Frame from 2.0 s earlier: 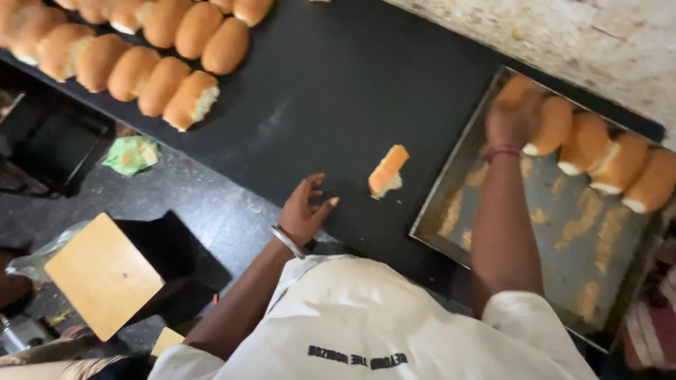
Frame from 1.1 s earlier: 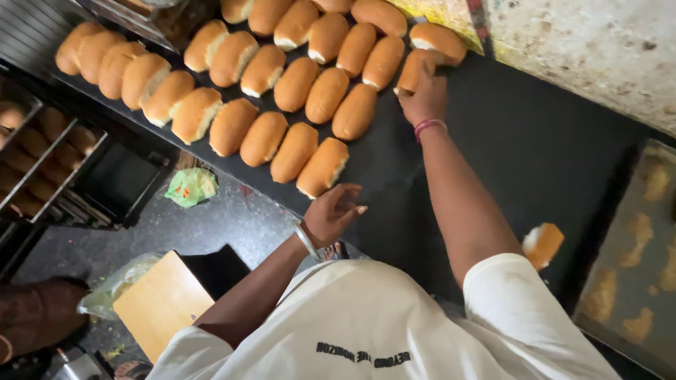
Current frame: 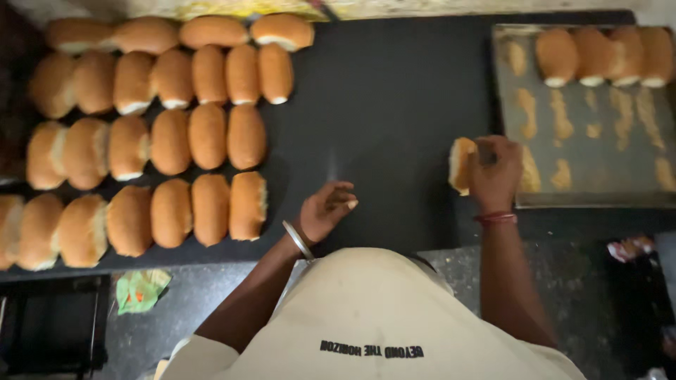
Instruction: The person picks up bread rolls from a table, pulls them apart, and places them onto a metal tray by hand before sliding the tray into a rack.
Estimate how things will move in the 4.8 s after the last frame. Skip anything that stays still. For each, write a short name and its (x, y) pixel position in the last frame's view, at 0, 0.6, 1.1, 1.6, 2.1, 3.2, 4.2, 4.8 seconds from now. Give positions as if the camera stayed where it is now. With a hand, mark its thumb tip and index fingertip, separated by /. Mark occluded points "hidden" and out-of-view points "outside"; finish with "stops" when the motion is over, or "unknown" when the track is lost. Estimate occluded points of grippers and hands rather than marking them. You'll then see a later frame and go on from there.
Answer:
golden bread roll: (557, 56) (526, 58) (457, 63) (289, 83) (300, 89) (263, 103) stops
golden bread roll: (593, 56) (593, 56) (593, 56) hidden hidden (543, 51) (260, 186) (207, 195)
left hand: (352, 204)/(349, 187) (417, 195)/(417, 179) (335, 200)/(339, 196) (279, 220)/(285, 218) (273, 231)/(277, 228) (397, 185)/(399, 184) (278, 213)/(272, 200) (215, 269)/(221, 255)
right hand: (472, 152)/(480, 143) (511, 81)/(540, 50) (466, 70)/(472, 59) (284, 98)/(307, 73) (301, 114)/(317, 83) (529, 77)/(556, 44) (290, 190)/(298, 165) (245, 200)/(254, 177)

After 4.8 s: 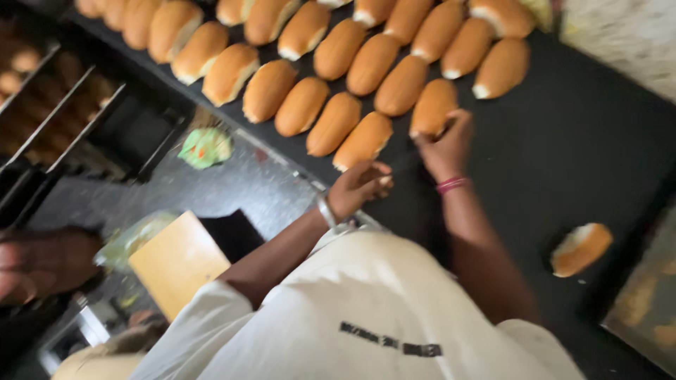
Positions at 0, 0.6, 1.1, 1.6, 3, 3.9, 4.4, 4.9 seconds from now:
golden bread roll: (433, 110) (439, 116) (444, 115) (457, 93) stops
golden bread roll: hidden hidden hidden hidden outside (592, 259) (567, 259) (537, 253)
golden bread roll: hidden hidden hidden hidden outside (672, 226) (675, 240) (638, 223)
left hand: (380, 181)/(387, 171) (389, 180)/(393, 175) (406, 187)/(409, 182) (451, 205)/(455, 203) (515, 226)/(518, 229) (508, 209)/(496, 207) (508, 222)/(490, 184) (465, 222)/(472, 187)
right hand: (419, 134)/(450, 117) (429, 135)/(461, 125) (427, 136)/(458, 108) (500, 173)/(519, 151) outside (524, 252)/(548, 229) (644, 246)/outside (617, 218)/(640, 192)

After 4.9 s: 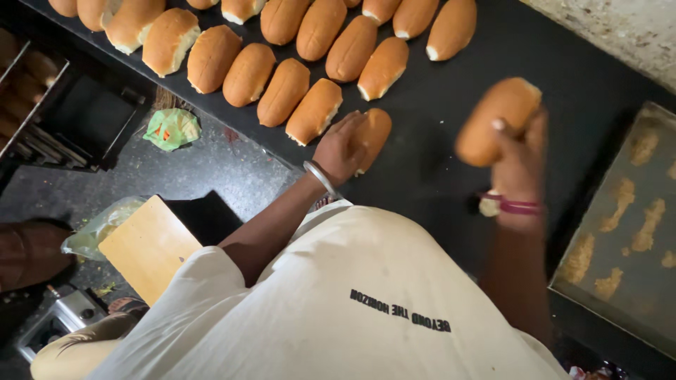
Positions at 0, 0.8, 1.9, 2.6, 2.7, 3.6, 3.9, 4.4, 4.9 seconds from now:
golden bread roll: (382, 69) (382, 69) (372, 47) (340, 46) (340, 50) (390, 105) stops
golden bread roll: (370, 138) (326, 104) (279, 133) stops
golden bread roll: (499, 121) (388, 74) (370, 55) (284, 51) stops
golden bread roll: (243, 6) (243, 6) (243, 6) (243, 6) (243, 6) (243, 6) outside outside outside
left hand: (365, 149)/(365, 111) (331, 135)/(324, 97) (343, 67)/(359, 47) (288, 47)/(296, 26) (273, 61)/(295, 37) (257, 43)/(266, 33) (219, 51)/(231, 23) (217, 31)/(229, 11) outside
right hand: (497, 128)/(521, 102) (377, 100)/(408, 58) (378, 92)/(402, 54) (313, 78)/(314, 40) (318, 78)/(315, 47) (277, 74)/(284, 35) (248, 62)/(254, 21) (239, 64)/(239, 23) (175, 31)/outside

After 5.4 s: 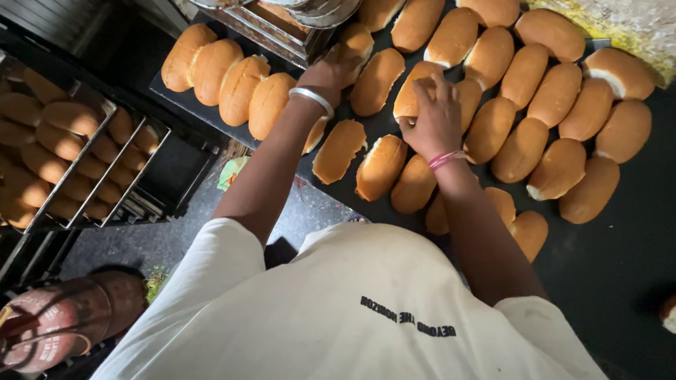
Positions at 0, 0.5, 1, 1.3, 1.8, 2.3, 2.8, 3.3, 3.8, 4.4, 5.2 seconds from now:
golden bread roll: (527, 235) (527, 235) (527, 235) (527, 235) (527, 235) (527, 235) (527, 235) (527, 235) (527, 235) (527, 235) (588, 253)
golden bread roll with ragged edges: (339, 151) (339, 151) (327, 161) (314, 174) (309, 160) (311, 157) (376, 172) (394, 173) (394, 152) stops
golden bread roll: (381, 167) (381, 167) (363, 183) (353, 191) (335, 192) (335, 185) (399, 205) (433, 196) (433, 178) (433, 165) (433, 165)
golden bread roll: (416, 91) (445, 116) stops
left hand: (339, 79)/(361, 57) (327, 76)/(344, 63) (316, 175)/(316, 157) (288, 176)/(284, 152) (322, 179)/(322, 142) (316, 183)/(314, 138) (366, 209)/(393, 184) (391, 219)/(411, 178) (420, 216)/(448, 186) (465, 245)/(496, 204) (495, 244)/(533, 210)
right hand: (402, 119)/(414, 84) (358, 113)/(360, 69) (361, 186)/(369, 158) (338, 206)/(342, 171) (323, 219)/(331, 174) (323, 215)/(329, 171) (385, 228)/(400, 191) (431, 247)/(470, 192) (445, 238)/(477, 181) (472, 245)/(507, 193) (534, 265)/(585, 229)

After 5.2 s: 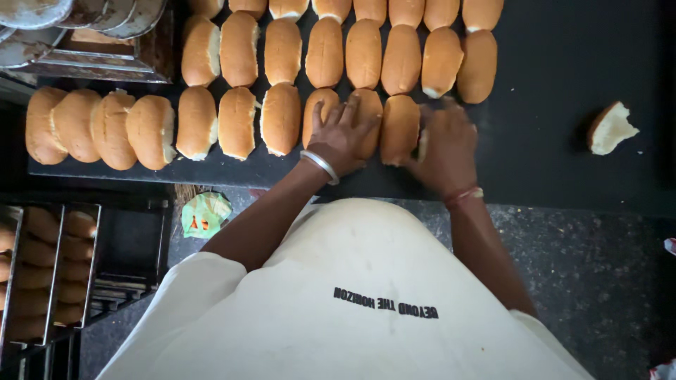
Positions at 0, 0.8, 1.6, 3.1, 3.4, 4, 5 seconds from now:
golden bread roll: (435, 135) (441, 89) stops
torn piece of bread: (612, 129) (612, 129) (409, 142) (6, 148) (30, 152) (32, 145) (115, 158)
left hand: (363, 165)/(377, 117) (379, 168)/(383, 106) (415, 166)/(419, 145) (38, 138)/(20, 132) (97, 164)/(22, 124) (92, 157)/(23, 117) (133, 168)/(107, 141)
right hand: (399, 169)/(417, 113) (448, 131)/(474, 98) (427, 158)/(424, 121) (12, 134)/outside (124, 186)/(93, 153) (109, 176)/(99, 154) (162, 163)/(154, 145)

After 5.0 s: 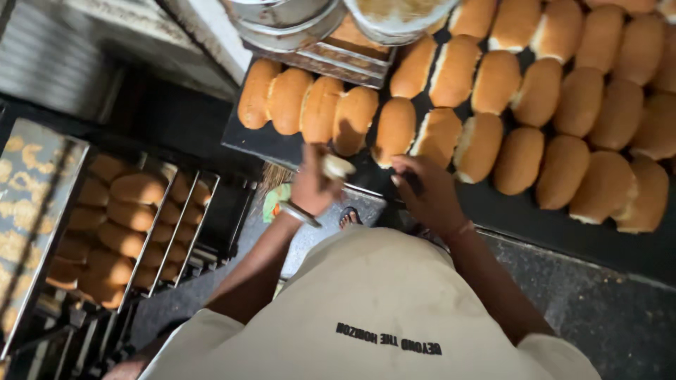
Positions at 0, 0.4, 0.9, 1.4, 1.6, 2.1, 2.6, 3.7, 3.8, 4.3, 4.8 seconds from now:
torn piece of bread: (337, 167) (491, 188) (656, 210) outside hidden hidden hidden hidden hidden hidden hidden
golden bread roll with ragged edges: (437, 138) (437, 138) (437, 138) (437, 138) (437, 138) (437, 138) (437, 138) (448, 128) (449, 132) (457, 129) (457, 129)
left hand: (338, 177)/(322, 148) (502, 205)/(496, 168) (643, 211)/(642, 196) (628, 161)/(624, 149) (561, 160)/(556, 153) (467, 140)/(465, 136) (440, 138)/(433, 131) (467, 159)/(458, 113) (468, 161)/(459, 115) (466, 164)/(461, 118) (469, 162)/(464, 120)
right hand: (395, 180)/(393, 162) (508, 199)/(507, 175) outside/(660, 201) outside outside outside outside (466, 29)/outside (473, 14)/outside (484, 3)/outside (503, 18)/outside

